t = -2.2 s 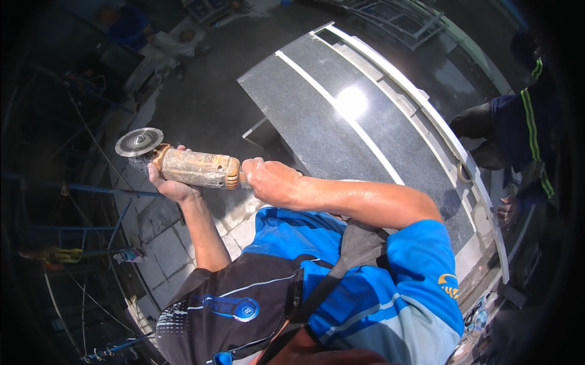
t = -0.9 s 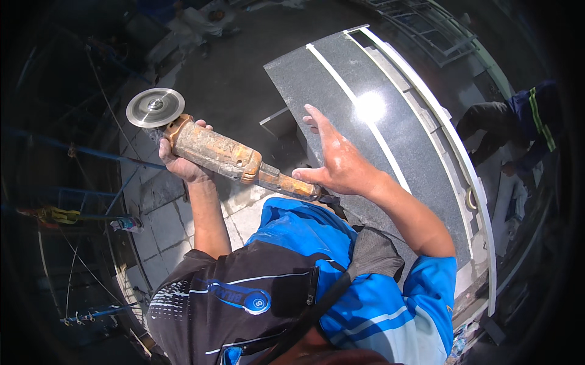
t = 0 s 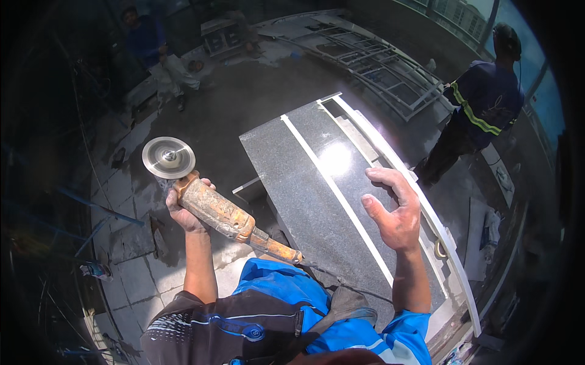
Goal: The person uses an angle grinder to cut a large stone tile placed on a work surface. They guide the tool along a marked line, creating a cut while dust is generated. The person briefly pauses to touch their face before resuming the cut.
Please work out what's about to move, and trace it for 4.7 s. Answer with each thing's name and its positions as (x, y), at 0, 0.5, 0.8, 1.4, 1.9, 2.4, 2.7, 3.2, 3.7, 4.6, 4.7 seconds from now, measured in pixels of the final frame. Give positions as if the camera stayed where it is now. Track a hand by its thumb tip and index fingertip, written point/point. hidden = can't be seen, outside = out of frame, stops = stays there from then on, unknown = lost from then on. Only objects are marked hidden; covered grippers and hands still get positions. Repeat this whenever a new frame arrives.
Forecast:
yellow corded angle grinder: (220, 214) (218, 205) (218, 208) (222, 208) (235, 216) (228, 205) (192, 242) (178, 202) (184, 204) (194, 223) (195, 223)
left hand: (167, 193)/(186, 170) (164, 185)/(184, 168) (165, 188)/(188, 171) (174, 181)/(200, 170) (210, 174)/(227, 175) (201, 143)/(221, 146) (170, 201)/(196, 205) (157, 166)/(184, 164) (162, 163)/(189, 161) (165, 179)/(185, 176) (168, 179)/(187, 177)

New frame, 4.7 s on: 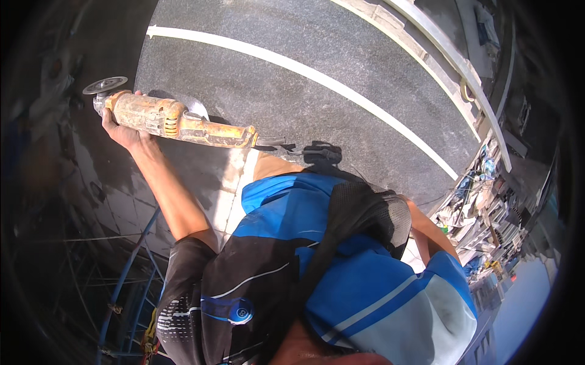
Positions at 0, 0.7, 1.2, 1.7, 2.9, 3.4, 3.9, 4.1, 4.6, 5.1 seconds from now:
yellow corded angle grinder: (157, 116) (185, 93) (166, 57) stops
left hand: (105, 112)/(117, 93) (132, 86)/(151, 65) (117, 54)/(137, 41) (125, 52)/(138, 43) stops
right hand: (395, 218)/(397, 214) (212, 121)/(202, 61) (185, 82)/(177, 46) (184, 84)/(179, 50) (185, 84)/(180, 51) (185, 84)/(181, 51) (183, 83)/(180, 51) stops

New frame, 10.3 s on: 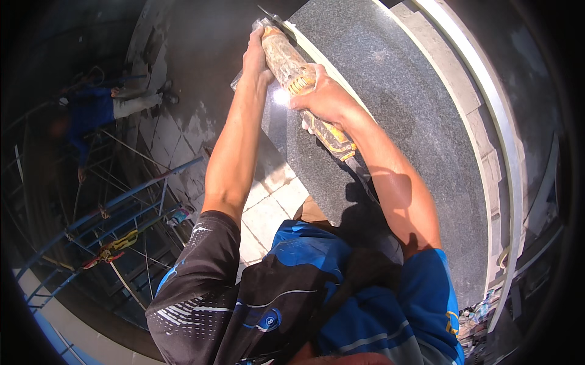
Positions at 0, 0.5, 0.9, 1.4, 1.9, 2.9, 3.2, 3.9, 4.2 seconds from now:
right hand: (289, 105)/(308, 71) (296, 108)/(314, 71) (290, 95)/(306, 64) (296, 103)/(311, 69) (297, 111)/(315, 75) (293, 100)/(306, 69) (299, 108)/(313, 74) (300, 112)/(316, 76) (288, 99)/(305, 70)

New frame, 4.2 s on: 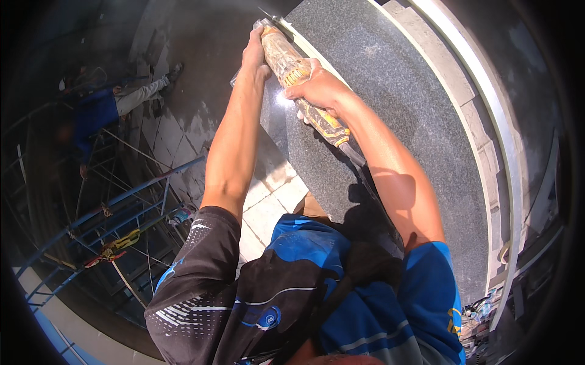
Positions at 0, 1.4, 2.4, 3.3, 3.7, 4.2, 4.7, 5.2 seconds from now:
yellow corded angle grinder: (288, 64) (296, 72) (299, 77) (292, 66) (298, 76) (301, 80) (303, 82) (297, 71)
left hand: (258, 27)/(277, 32) (265, 33)/(281, 38) (267, 36)/(285, 42) (263, 29)/(280, 35) (265, 35)/(285, 41) (270, 39)/(288, 46) (270, 40)/(287, 47) (266, 32)/(283, 39)
right hand: (286, 93)/(303, 67) (296, 108)/(314, 76) (300, 113)/(319, 77) (293, 99)/(307, 70) (299, 112)/(315, 79) (304, 119)/(322, 83) (303, 122)/(321, 87) (294, 104)/(311, 75)

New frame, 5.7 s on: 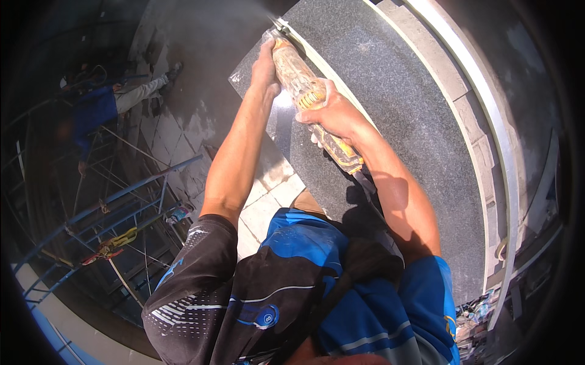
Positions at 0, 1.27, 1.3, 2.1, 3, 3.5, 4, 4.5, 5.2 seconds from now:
yellow corded angle grinder: (301, 79) (294, 71) (295, 70) (303, 84) (294, 74) (303, 83) (308, 91) (312, 95) (300, 76)
right hand: (300, 116)/(317, 84) (292, 103)/(309, 76) (293, 103)/(309, 75) (304, 124)/(320, 91) (293, 107)/(311, 80) (302, 122)/(319, 89) (308, 129)/(325, 93) (310, 135)/(325, 102) (295, 105)/(312, 79)

